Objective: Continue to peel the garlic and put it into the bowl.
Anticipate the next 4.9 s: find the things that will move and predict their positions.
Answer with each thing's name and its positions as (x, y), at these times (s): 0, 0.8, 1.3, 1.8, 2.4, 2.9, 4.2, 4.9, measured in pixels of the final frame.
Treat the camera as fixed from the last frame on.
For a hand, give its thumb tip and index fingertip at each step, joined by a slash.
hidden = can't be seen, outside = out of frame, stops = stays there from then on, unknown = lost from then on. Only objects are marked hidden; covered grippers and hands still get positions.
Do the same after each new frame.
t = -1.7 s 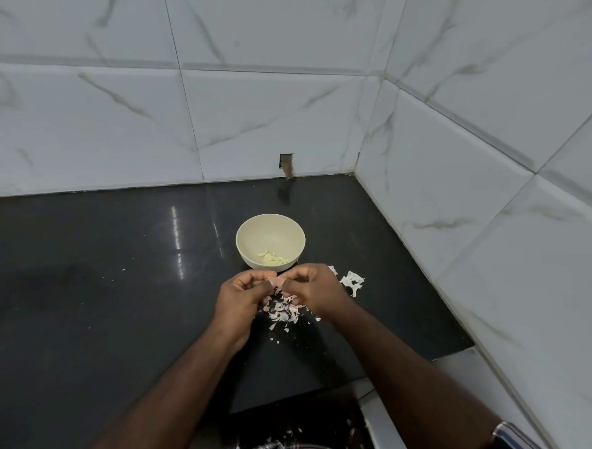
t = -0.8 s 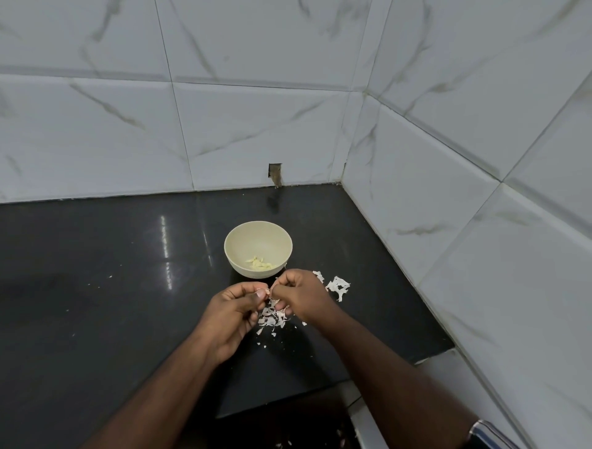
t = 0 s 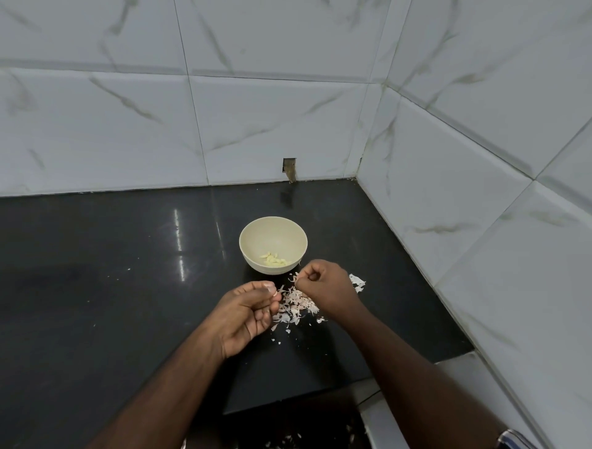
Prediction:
right hand: (301, 283)/(301, 286) (285, 288)/(285, 290) (282, 289)/(278, 290) (289, 285)/(289, 287) (284, 288)/(281, 288) (282, 294)/(288, 294) (288, 292)/(294, 285) (295, 276)/(286, 271)

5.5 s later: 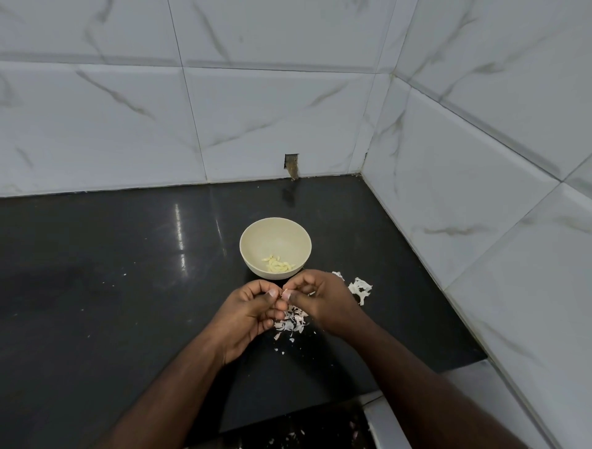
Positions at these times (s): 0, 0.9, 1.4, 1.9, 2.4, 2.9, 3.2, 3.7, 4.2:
right hand: (286, 294)/(284, 291) (290, 301)/(287, 302) (288, 302)/(290, 306) (285, 295)/(286, 298) (287, 304)/(287, 305) (294, 297)/(292, 295) (306, 295)/(294, 293) (292, 287)/(290, 279) (289, 301)/(287, 289)

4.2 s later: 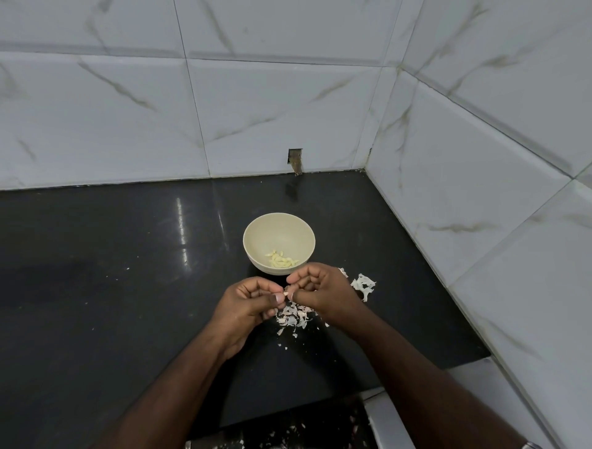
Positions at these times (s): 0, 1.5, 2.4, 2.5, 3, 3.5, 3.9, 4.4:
small garlic clove: (285, 293) (300, 292) (297, 271) (300, 261) hidden hidden hidden hidden
small garlic clove: hidden hidden hidden hidden (276, 312) (279, 302) (278, 301) (280, 291)
left hand: (285, 299)/(283, 292) (283, 298)/(277, 284) (270, 287)/(272, 285) (263, 287)/(271, 286) (270, 312)/(277, 313) (274, 302)/(273, 301) (277, 302)/(277, 298) (278, 290)/(278, 288)
right hand: (293, 297)/(291, 284) (302, 295)/(300, 284) (296, 281)/(298, 268) (301, 268)/(302, 256) (302, 258)/(300, 254) (284, 303)/(278, 294) (280, 302)/(280, 300) (282, 292)/(277, 287)

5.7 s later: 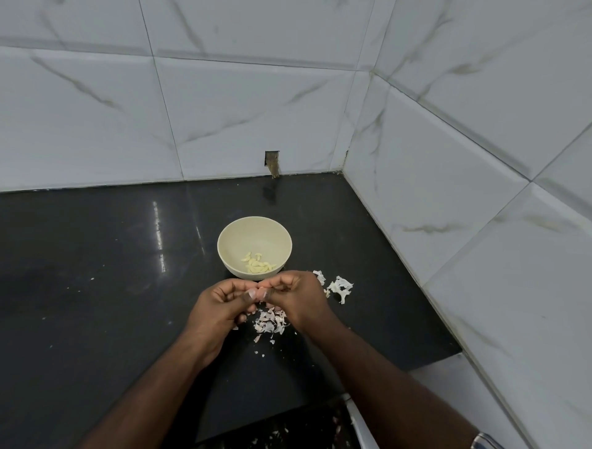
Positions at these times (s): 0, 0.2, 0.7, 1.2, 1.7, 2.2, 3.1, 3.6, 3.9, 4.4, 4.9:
right hand: (254, 292)/(256, 287) (258, 296)/(253, 285) (260, 295)/(260, 291) (261, 292)/(257, 287) (265, 296)/(268, 284) (268, 298)/(267, 287) (277, 288)/(274, 284) (260, 291)/(256, 283) (261, 290)/(260, 287) (261, 295)/(263, 292) (266, 295)/(261, 294)

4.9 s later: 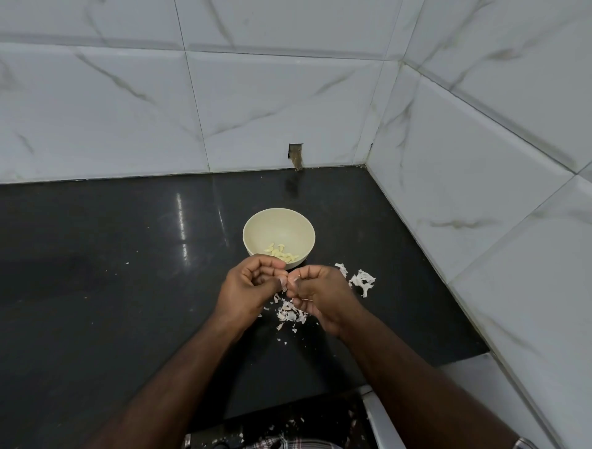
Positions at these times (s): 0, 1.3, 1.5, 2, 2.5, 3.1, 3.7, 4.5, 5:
left hand: (283, 280)/(283, 267) (281, 281)/(281, 272) (283, 281)/(285, 272) (283, 279)/(286, 269) (280, 281)/(283, 274) (280, 288)/(289, 278) (283, 279)/(284, 270) (284, 281)/(286, 273) (281, 279)/(281, 270)
right hand: (290, 285)/(286, 283) (286, 279)/(283, 278) (287, 281)/(286, 279) (288, 276)/(286, 275) (286, 277)/(285, 277) (289, 281)/(296, 285) (294, 276)/(292, 273) (294, 277)/(301, 283) (313, 284)/(313, 285)

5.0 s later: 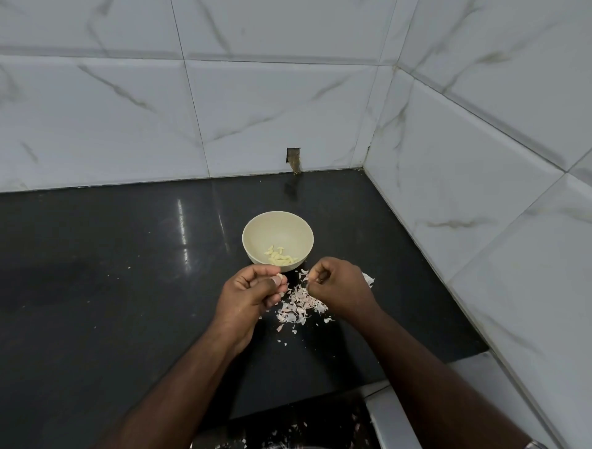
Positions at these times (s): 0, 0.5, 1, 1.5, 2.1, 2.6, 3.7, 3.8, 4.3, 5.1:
left hand: (280, 280)/(279, 271) (281, 285)/(282, 275) (280, 286)/(284, 281) (283, 284)/(287, 279) (283, 290)/(285, 281) (285, 291)/(285, 283) (284, 286)/(286, 280) (284, 286)/(285, 280) (284, 285)/(284, 282) (288, 284)/(289, 283)
right hand: (312, 284)/(312, 285) (283, 286)/(283, 283) (290, 284)/(286, 286) (293, 285)/(290, 290) (305, 280)/(302, 279) (289, 286)/(286, 278) (294, 280)/(291, 278) (293, 280)/(291, 277) (287, 287)/(284, 278) (296, 283)/(290, 281)

